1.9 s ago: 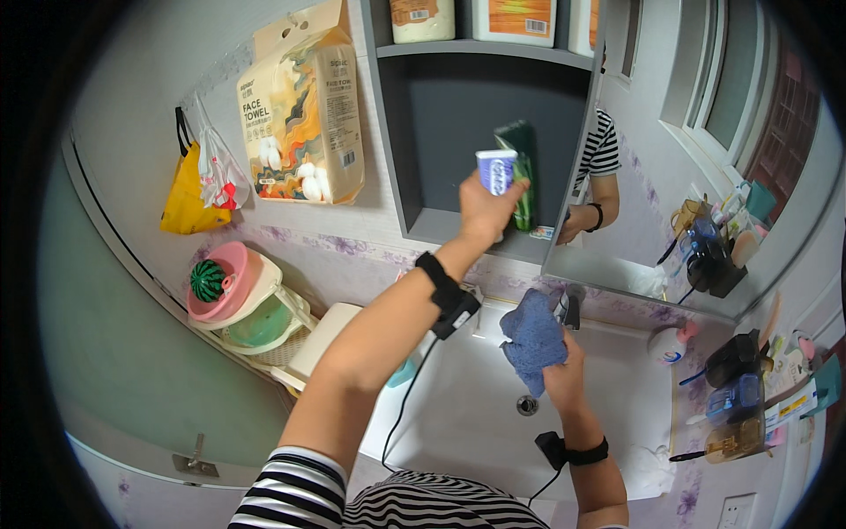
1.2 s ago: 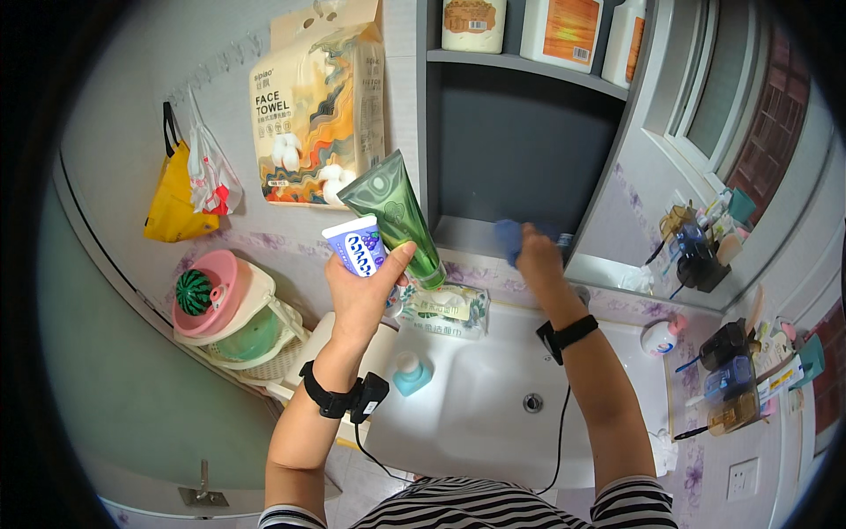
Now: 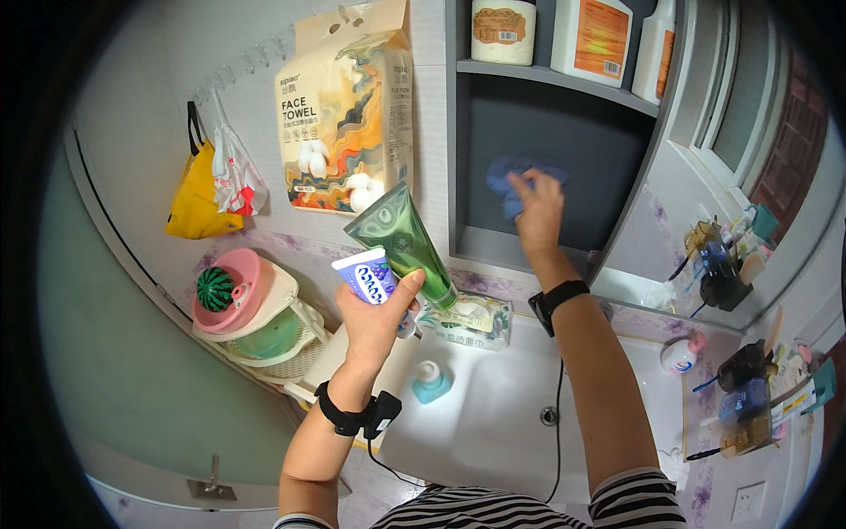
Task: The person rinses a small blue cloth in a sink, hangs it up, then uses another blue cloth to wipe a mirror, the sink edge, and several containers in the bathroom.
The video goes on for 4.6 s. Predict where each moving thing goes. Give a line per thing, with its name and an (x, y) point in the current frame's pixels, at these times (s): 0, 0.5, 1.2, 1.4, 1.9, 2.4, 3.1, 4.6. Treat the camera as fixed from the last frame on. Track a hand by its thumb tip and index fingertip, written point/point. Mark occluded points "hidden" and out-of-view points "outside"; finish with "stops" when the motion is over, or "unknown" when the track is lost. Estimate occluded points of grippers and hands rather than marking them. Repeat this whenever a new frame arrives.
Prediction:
blue cloth: (516, 184) (523, 198) (502, 227) (509, 219) (505, 214) (493, 155) (484, 118) (542, 248)
purple and white toothpaste tube: (373, 283) (369, 284) (384, 286) (378, 289) (383, 289) (378, 297) (370, 298) (400, 286)
green tube: (404, 243) (399, 246) (414, 249) (405, 253) (414, 254) (408, 262) (397, 263) (430, 256)
left hand: (419, 272)/(408, 278) (412, 272)/(401, 279) (428, 276)/(418, 283) (420, 281)/(408, 287) (424, 280)/(413, 289) (421, 286)/(408, 297) (408, 288)/(399, 295) (437, 282)/(425, 285)
right hand: (528, 203)/(520, 180) (527, 202)/(525, 177) (507, 238)/(497, 218) (512, 229)/(506, 205) (517, 214)/(514, 185) (487, 173)/(478, 156) (483, 149)/(478, 114) (533, 270)/(533, 253)

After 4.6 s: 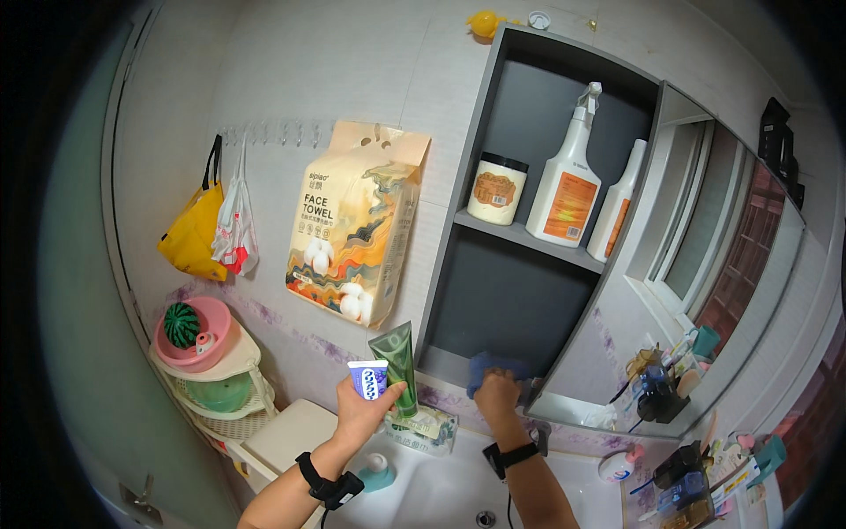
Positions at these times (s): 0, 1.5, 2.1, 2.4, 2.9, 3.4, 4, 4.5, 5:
blue cloth: (492, 372) (444, 372) (484, 374) (481, 376) (476, 394) (500, 450) (507, 455) (504, 459) (500, 459)
purple and white toothpaste tube: (370, 385) (351, 378) (378, 380) (368, 383) (415, 362) (489, 348) (517, 355) (507, 350) (509, 348)
green tube: (399, 365) (378, 360) (407, 367) (397, 368) (439, 352) (514, 347) (542, 353) stops
left hand: (402, 387)/(391, 388) (382, 378)/(372, 386) (407, 384)/(396, 387) (397, 385)/(385, 390) (439, 366)/(427, 367) (508, 355)/(499, 360) (534, 363)/(524, 360) (510, 349)/(506, 344) (510, 351)/(509, 340)
right hand: (482, 390)/(484, 375) (458, 390)/(445, 372) (487, 392)/(481, 377) (484, 389)/(479, 381) (489, 403)/(480, 392) (501, 454)/(508, 437) (509, 460)/(517, 442) (505, 464)/(513, 447) (503, 462)/(511, 446)

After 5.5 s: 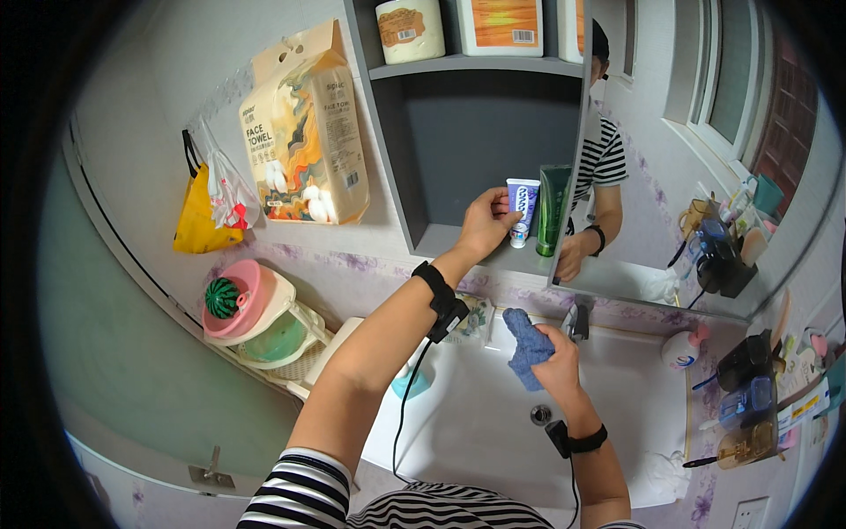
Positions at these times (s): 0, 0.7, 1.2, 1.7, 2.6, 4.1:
blue cloth: (529, 348) (491, 350) (426, 351) (408, 356) (443, 307) (504, 329)
teal pump bottle: (411, 381) (411, 381) (413, 378) (411, 385) (392, 338) (454, 217)
left hand: (519, 215)/(512, 196) (367, 326)/(360, 305) (423, 397)/(405, 364) (423, 399)/(411, 373) (412, 363)/(400, 331) (450, 241)/(426, 206)
right hand: (531, 351)/(536, 328) (499, 355)/(496, 329) (435, 359)/(427, 329) (411, 353)/(407, 339) (456, 324)/(448, 308) (515, 344)/(526, 306)

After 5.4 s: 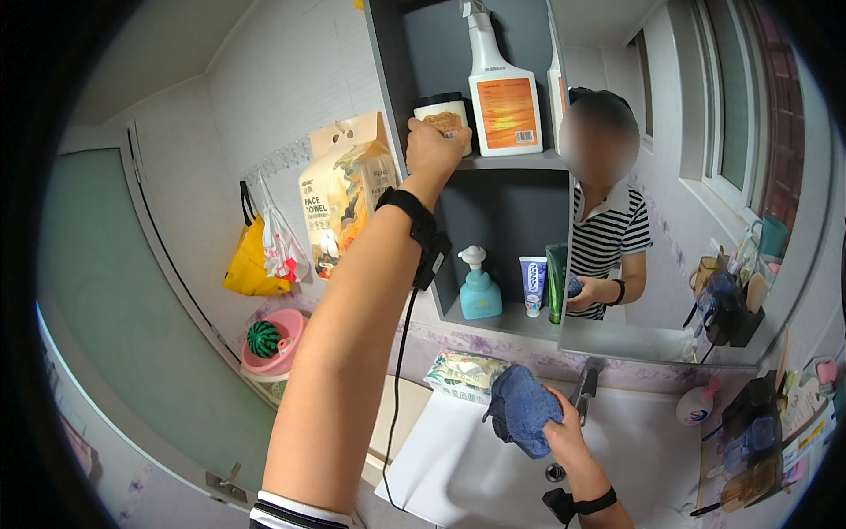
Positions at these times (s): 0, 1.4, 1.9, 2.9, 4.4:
blue cloth: (524, 409) (454, 429) (429, 417) (421, 403) (472, 439)
white jar with black lid: (443, 126) (419, 449) (409, 433) (407, 406) (455, 408)
left hand: (467, 134)/(421, 128) (417, 482)/(408, 427) (413, 472)/(405, 417) (421, 446)/(407, 395) (392, 429)/(384, 371)
right hand: (539, 418)/(536, 391) (443, 421)/(434, 410) (416, 443)/(418, 408) (406, 433)/(422, 388) (488, 402)/(456, 387)

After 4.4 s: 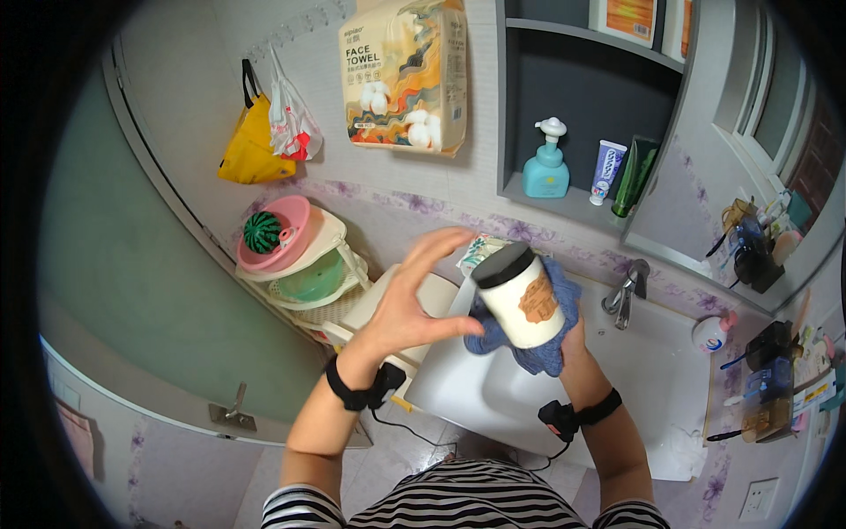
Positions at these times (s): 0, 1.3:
blue cloth: (545, 331) (552, 270)
white jar with black lid: (520, 295) (521, 273)
left hand: (482, 318)/(469, 243) (524, 302)/(530, 227)
right hand: (569, 289)/(526, 270) (550, 248)/(509, 233)

